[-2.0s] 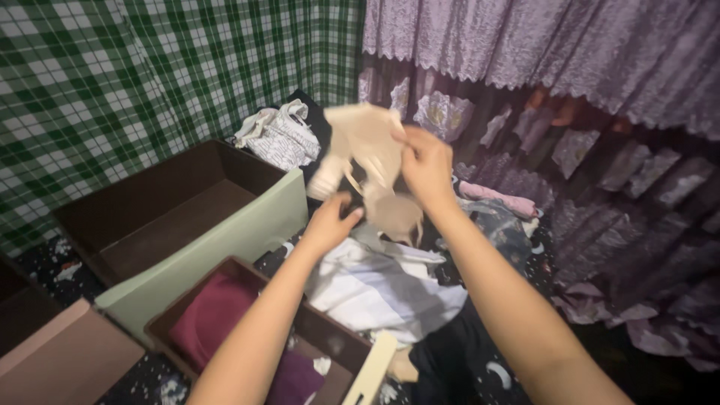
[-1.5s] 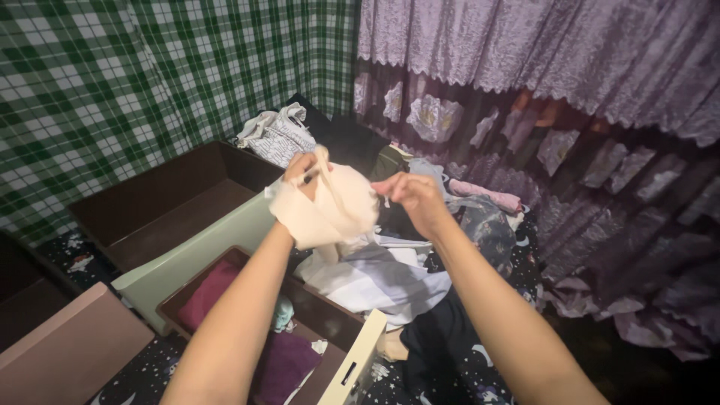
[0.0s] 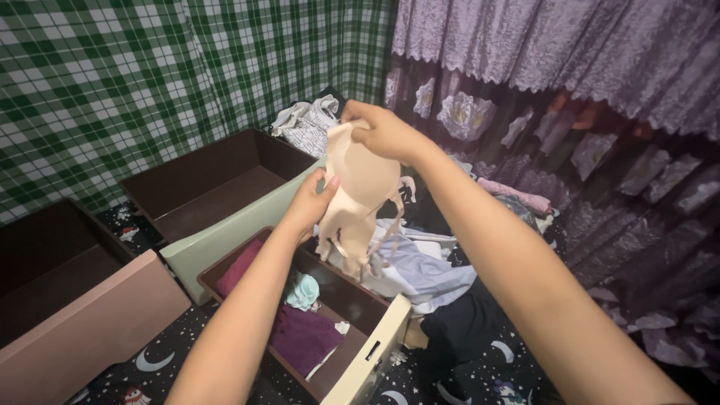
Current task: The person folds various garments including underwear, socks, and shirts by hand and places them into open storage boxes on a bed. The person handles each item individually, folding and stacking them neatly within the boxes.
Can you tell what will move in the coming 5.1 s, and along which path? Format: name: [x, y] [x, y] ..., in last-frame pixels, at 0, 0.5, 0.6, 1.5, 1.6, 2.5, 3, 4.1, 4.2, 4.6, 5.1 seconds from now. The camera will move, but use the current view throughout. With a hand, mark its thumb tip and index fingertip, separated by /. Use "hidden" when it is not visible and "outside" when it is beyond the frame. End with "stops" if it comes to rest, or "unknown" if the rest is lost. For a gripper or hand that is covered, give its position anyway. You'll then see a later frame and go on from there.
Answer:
cream bra: [362, 182] [345, 150] [332, 150] [312, 281] [308, 287] [263, 270] [269, 285] [232, 265] stops
pale pink bra with black trim: hidden [400, 191] [400, 191] [400, 191] [400, 191] [400, 191] [400, 191] [362, 170] [359, 159] [359, 165] [365, 205]
left hand: [337, 180]/[333, 178] [330, 182]/[312, 182] [320, 178]/[326, 195] [290, 268]/[285, 263] [291, 272]/[290, 271] [261, 290]/[265, 273] [246, 303]/[262, 275] [348, 166]/[348, 164] [345, 149]/[348, 152] [353, 139]/[353, 139] [349, 173]/[351, 181]
right hand: [356, 136]/[345, 123] [352, 139]/[349, 120] [346, 145]/[342, 123] [323, 272]/[307, 261] [321, 279]/[304, 266] [267, 286]/[291, 273] [297, 234]/[296, 232] [369, 156]/[365, 157] [369, 142]/[359, 141] [372, 141]/[369, 138] [352, 182]/[345, 175]

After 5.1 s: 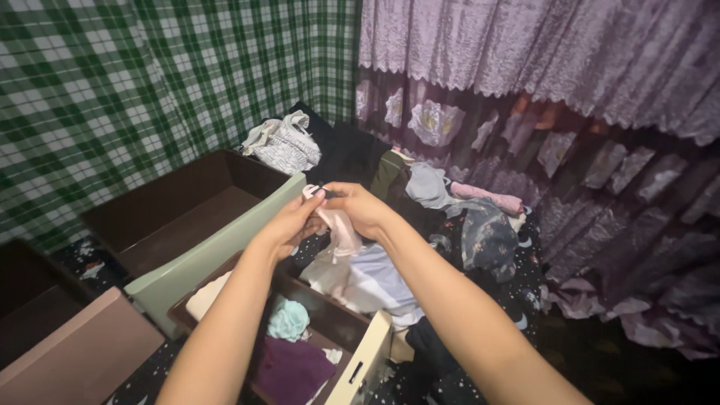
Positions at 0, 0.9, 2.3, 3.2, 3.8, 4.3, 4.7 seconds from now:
pale pink bra with black trim: [338, 228] [327, 234] [319, 187] [214, 295] [214, 305] [206, 309] [206, 309]
left hand: [321, 195]/[324, 202] [317, 193]/[323, 197] [302, 202]/[306, 191] [243, 309]/[233, 277] [251, 319]/[237, 287] [276, 247]/[278, 235] [279, 259]/[282, 249]
right hand: [324, 204]/[317, 197] [322, 195]/[334, 198] [350, 146]/[334, 145] [240, 280]/[233, 283] [248, 287]/[246, 286] [343, 250]/[342, 239] [294, 293]/[294, 290]

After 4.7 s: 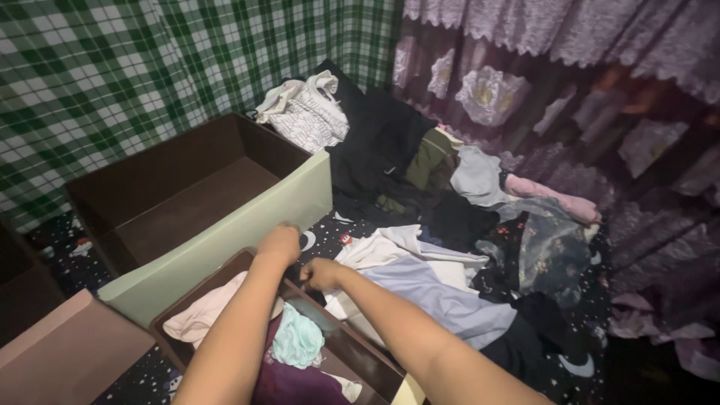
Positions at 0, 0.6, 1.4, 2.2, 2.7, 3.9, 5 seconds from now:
black underwear: [306, 283] [312, 216] [299, 259] [338, 354] [344, 368] stops
black underwear: hidden hidden hidden hidden [406, 198] [400, 216] [397, 168]
left hand: [289, 248]/[293, 235] [297, 203]/[306, 208] [274, 227]/[244, 205] [341, 358]/[324, 340] [329, 244]/[304, 260] [379, 192]/[371, 185] [388, 137]/[397, 138]
right hand: [306, 284]/[305, 280] [320, 195]/[315, 197] [300, 255]/[304, 238] [296, 308]/[296, 304] [356, 225]/[358, 225] [428, 225]/[433, 211] [414, 173]/[405, 167]

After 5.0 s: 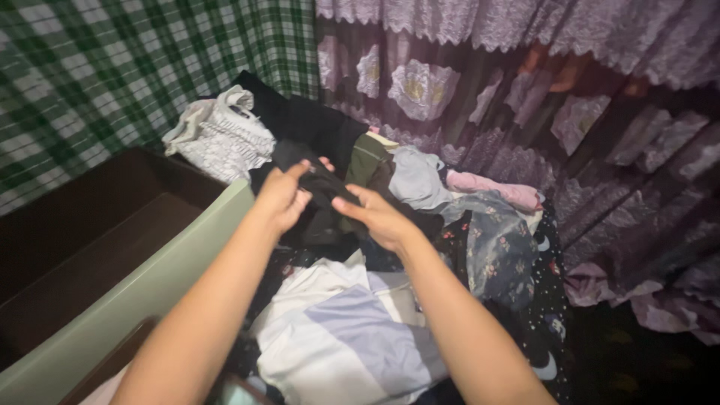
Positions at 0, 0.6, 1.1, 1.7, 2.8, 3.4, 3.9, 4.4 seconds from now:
black underwear: [318, 197] [230, 316] outside outside outside outside outside hidden
black underwear: hidden hidden hidden hidden [323, 261] [309, 245] [252, 341] outside
left hand: [305, 163]/[318, 161] [229, 306]/[242, 284] outside [258, 289]/[252, 283] [307, 367]/[321, 353] [296, 253]/[270, 216] [210, 313]/[218, 291] [205, 393]/[207, 363]
right hand: [335, 202]/[328, 193] [225, 314]/[218, 288] outside [319, 239]/[319, 234] [339, 252]/[339, 239] [304, 231]/[297, 231] [271, 346]/[245, 322] outside/[256, 404]

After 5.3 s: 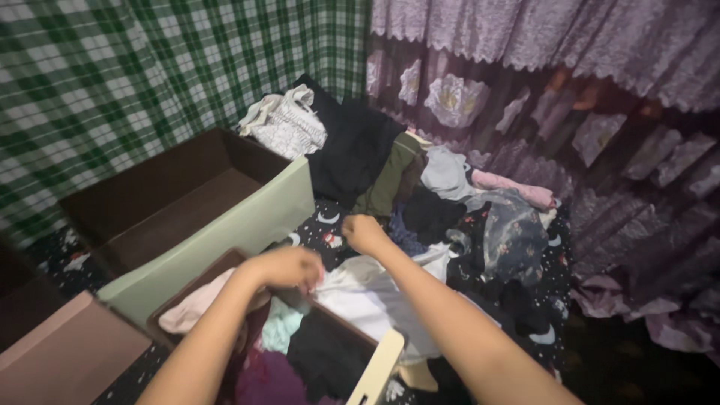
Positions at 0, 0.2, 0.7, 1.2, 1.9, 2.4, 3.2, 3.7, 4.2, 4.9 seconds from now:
dark bra with magenta flowers: hidden [365, 246] [370, 188] [355, 82] [358, 229] [343, 208] [217, 289] [217, 253] [210, 297] [216, 302]
left hand: [315, 281]/[321, 283] [326, 236]/[326, 235] [337, 214]/[335, 210] [377, 152]/[331, 134] [357, 197]/[344, 192] [311, 176]/[330, 201] [225, 248]/[232, 243] [234, 326]/[234, 317] [208, 322]/[201, 306] [216, 320]/[203, 308]
right hand: [346, 232]/[347, 232] [368, 254]/[377, 245] [376, 161]/[370, 158] [361, 61]/[362, 16] [359, 196]/[349, 170] [332, 159]/[342, 140] [250, 254]/[240, 244] [237, 244]/[242, 220] [230, 294]/[238, 265] [256, 266]/[255, 255]

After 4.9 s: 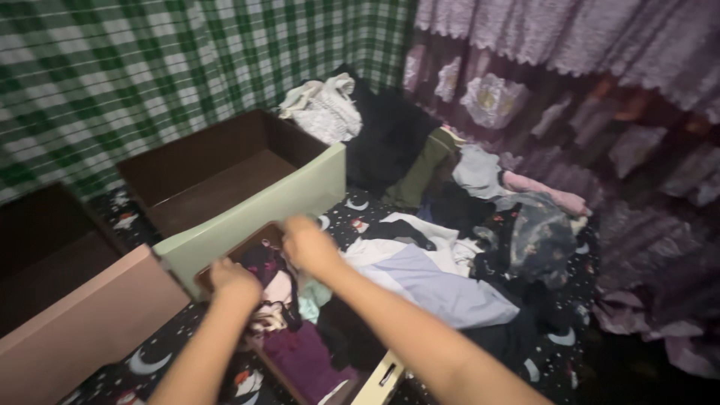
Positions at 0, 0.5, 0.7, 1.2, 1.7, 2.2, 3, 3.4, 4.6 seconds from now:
small black sock: [398, 233] [394, 226] [398, 204] [339, 247] [357, 344] hidden hidden hidden hidden
white and lavender shirt: [433, 276] [433, 276] [433, 276] [433, 276] [433, 276] [434, 256] [479, 229] stops
tan bra: [439, 353] [439, 353] [439, 353] [439, 353] [439, 353] [439, 353] [439, 353] [432, 320] [346, 188]
left hand: [251, 288]/[240, 276] [371, 229]/[366, 216] [403, 221]/[383, 182] [343, 245]/[314, 224] [349, 339]/[343, 316] [364, 255]/[350, 228] [367, 308]/[359, 304] [345, 270]/[338, 269] [284, 317]/[287, 295]
right hand: [292, 241]/[291, 231] [409, 229]/[407, 227] [407, 200]/[404, 196] [346, 250]/[349, 237] [364, 275]/[362, 264] [424, 223]/[425, 200] [444, 278]/[449, 271] [424, 259]/[426, 254] [356, 204]/[351, 156]

